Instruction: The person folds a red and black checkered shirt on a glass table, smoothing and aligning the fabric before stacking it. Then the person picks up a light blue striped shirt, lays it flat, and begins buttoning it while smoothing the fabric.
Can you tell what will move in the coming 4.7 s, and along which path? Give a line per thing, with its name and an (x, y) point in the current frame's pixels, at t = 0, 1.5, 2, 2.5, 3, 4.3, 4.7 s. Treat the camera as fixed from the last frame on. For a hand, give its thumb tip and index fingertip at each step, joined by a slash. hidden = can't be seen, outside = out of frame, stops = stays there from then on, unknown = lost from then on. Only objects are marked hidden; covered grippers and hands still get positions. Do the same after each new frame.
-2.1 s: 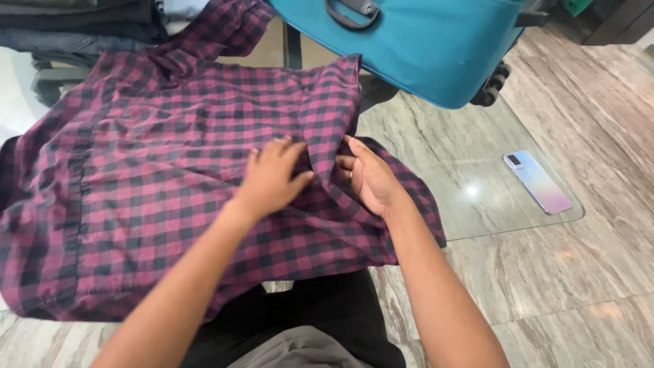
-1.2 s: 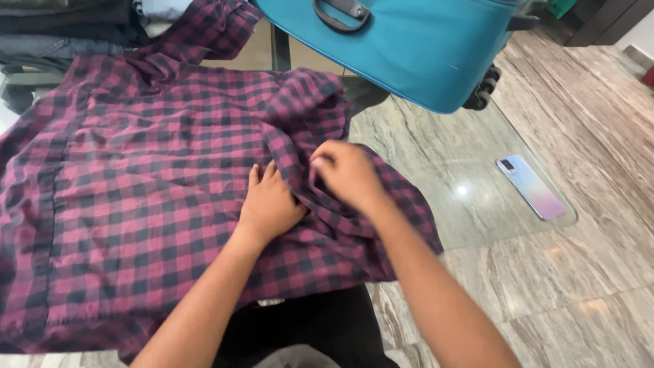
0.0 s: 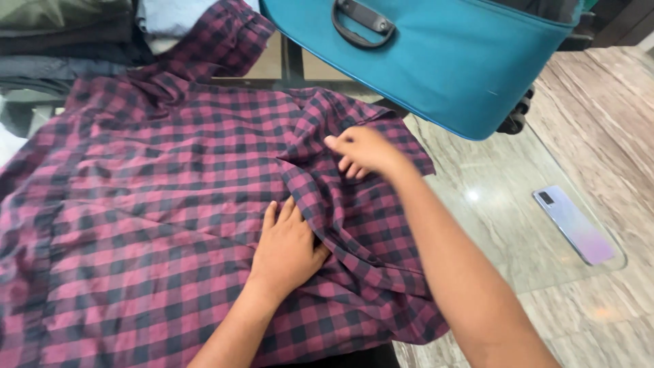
red and black checkered shirt: (199, 223) (203, 235) (210, 221) (224, 219) (260, 206) (283, 195) (275, 200)
left hand: (332, 238)/(322, 202) (311, 218)/(302, 187) (334, 191)/(313, 168) (377, 143)/(372, 138) (401, 110)/(407, 105) (375, 66)/(371, 71) (359, 109)/(361, 109)
right hand: (328, 140)/(337, 150) (399, 198)/(413, 185) (426, 202)/(444, 175) (426, 195)/(433, 175) (425, 218)/(430, 198) (462, 225)/(476, 200) (406, 226)/(418, 198)

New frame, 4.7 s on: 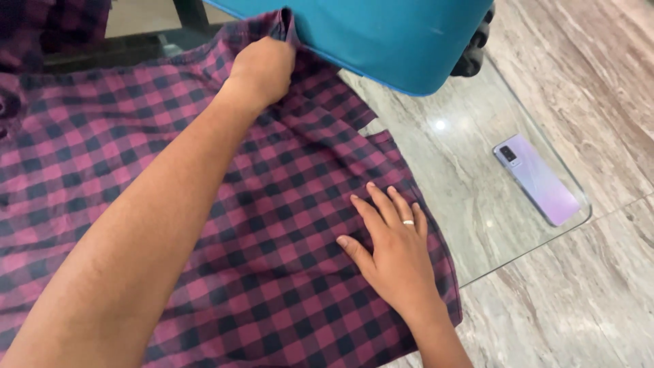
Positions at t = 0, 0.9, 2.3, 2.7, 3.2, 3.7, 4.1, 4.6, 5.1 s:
red and black checkered shirt: (169, 220) (178, 208) (157, 224) (138, 263) (110, 305) (100, 326) (69, 345) (38, 295) (25, 260)
left hand: (283, 71)/(285, 70) (266, 75)/(273, 72) (270, 120)/(259, 48) outside outside outside outside outside outside
right hand: (342, 239)/(357, 198) (340, 233)/(357, 196) (336, 230)/(361, 185) (343, 217)/(370, 166) (300, 339)/(300, 274) (401, 329)/(372, 295) (438, 327)/(408, 306) (418, 180)/(403, 172) (395, 163)/(382, 162)

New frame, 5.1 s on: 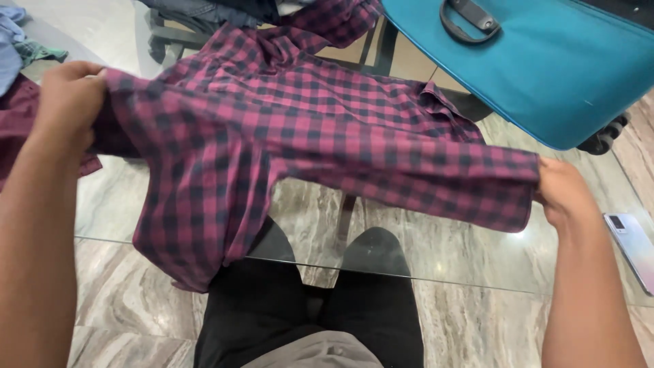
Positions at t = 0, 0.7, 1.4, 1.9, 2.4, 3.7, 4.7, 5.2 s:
red and black checkered shirt: (296, 133) (321, 126) (307, 176) (297, 144) (298, 137) (297, 145) (299, 136) (309, 154)
left hand: (107, 84)/(119, 79) (151, 129)/(176, 96) (88, 223)/(98, 221) (129, 126)/(105, 101) (148, 219)/(90, 214) (191, 43)/outside (83, 127)/(87, 116) (186, 149)/(178, 121)
right hand: (526, 165)/(514, 164) (493, 173)/(490, 132) (580, 268)/(561, 265) (493, 180)/(486, 180) (411, 177)/(426, 155) (404, 78)/(406, 35) (528, 212)/(536, 193) (480, 203)/(483, 187)

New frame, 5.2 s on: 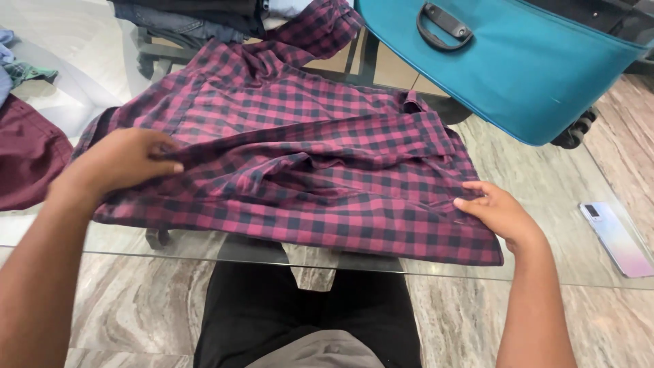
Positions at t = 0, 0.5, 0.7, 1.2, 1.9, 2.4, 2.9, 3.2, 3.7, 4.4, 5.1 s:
red and black checkered shirt: (296, 164) (291, 164) (292, 164) (293, 148) (286, 147) (290, 146) (285, 146) (282, 140) (285, 146) (283, 142) (281, 158)
left hand: (175, 164)/(167, 138) (58, 144)/(68, 161) (48, 139)/(61, 155) (153, 87)/(154, 92) (221, 174)/(192, 130) (226, 177)/(162, 115) (225, 128)/(188, 70) (227, 121)/(231, 114) (199, 131)/(199, 125) (264, 153)/(261, 130) (255, 198)/(241, 153)
right hand: (461, 203)/(463, 188) (557, 295)/(552, 268) (574, 311)/(575, 281) (468, 179)/(470, 169) (383, 132)/(394, 117) (547, 5)/(564, 2) outside outside (578, 128)/(598, 97) (446, 171)/(458, 158) (408, 230)/(414, 191)

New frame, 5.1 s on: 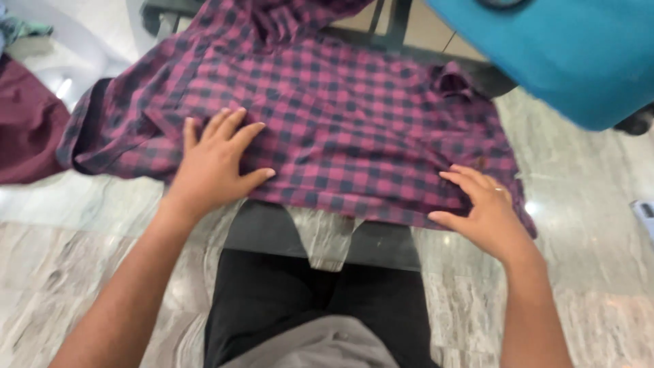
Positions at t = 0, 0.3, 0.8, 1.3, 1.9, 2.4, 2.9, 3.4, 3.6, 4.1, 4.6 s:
red and black checkered shirt: (296, 128) (300, 124) (298, 128) (300, 127) (295, 118) (302, 119) (300, 125) (295, 130) (299, 133) (302, 122) (297, 145)
left hand: (267, 171)/(253, 121) (209, 172)/(205, 127) (193, 138)/(191, 130) (157, 139)/(152, 131) (132, 137)/(139, 135) (263, 163)/(240, 115) (240, 169)/(212, 128) (228, 23)/outside (219, 5)/outside (132, 2)/outside (142, 106)/(152, 109)
right hand: (433, 216)/(444, 173) (466, 209)/(462, 185) (494, 196)/(491, 196) (489, 213)/(487, 216) (508, 191)/(504, 192) (398, 190)/(418, 149) (445, 195)/(461, 166) (432, 84)/(457, 52) (468, 63)/(467, 61) (570, 96)/(574, 82) (526, 176)/(517, 168)

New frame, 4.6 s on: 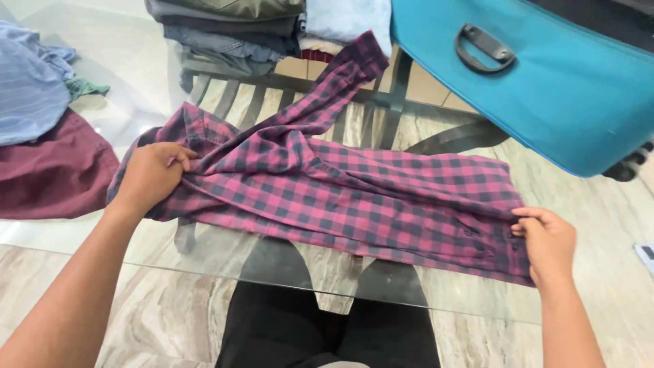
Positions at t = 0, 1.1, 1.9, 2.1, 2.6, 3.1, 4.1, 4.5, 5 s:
red and black checkered shirt: (312, 194) (313, 196) (297, 194) (296, 195) (285, 170) (309, 172) (325, 187) (322, 194) (323, 193)
left hand: (178, 162)/(186, 165) (206, 169)/(224, 162) (247, 148)/(243, 151) (253, 151)/(240, 139) (244, 152)/(239, 155) (243, 200)/(232, 173) (247, 189)/(243, 167) (219, 150)/(224, 149) (236, 140)/(234, 137)
right hand: (523, 221)/(515, 213) (371, 222)/(391, 179) (348, 95)/(360, 80) (342, 86)/(359, 70) (341, 22)/outside (525, 57)/(511, 43) (519, 114)/(517, 101) (582, 84)/(584, 50) (527, 146)/(528, 122)

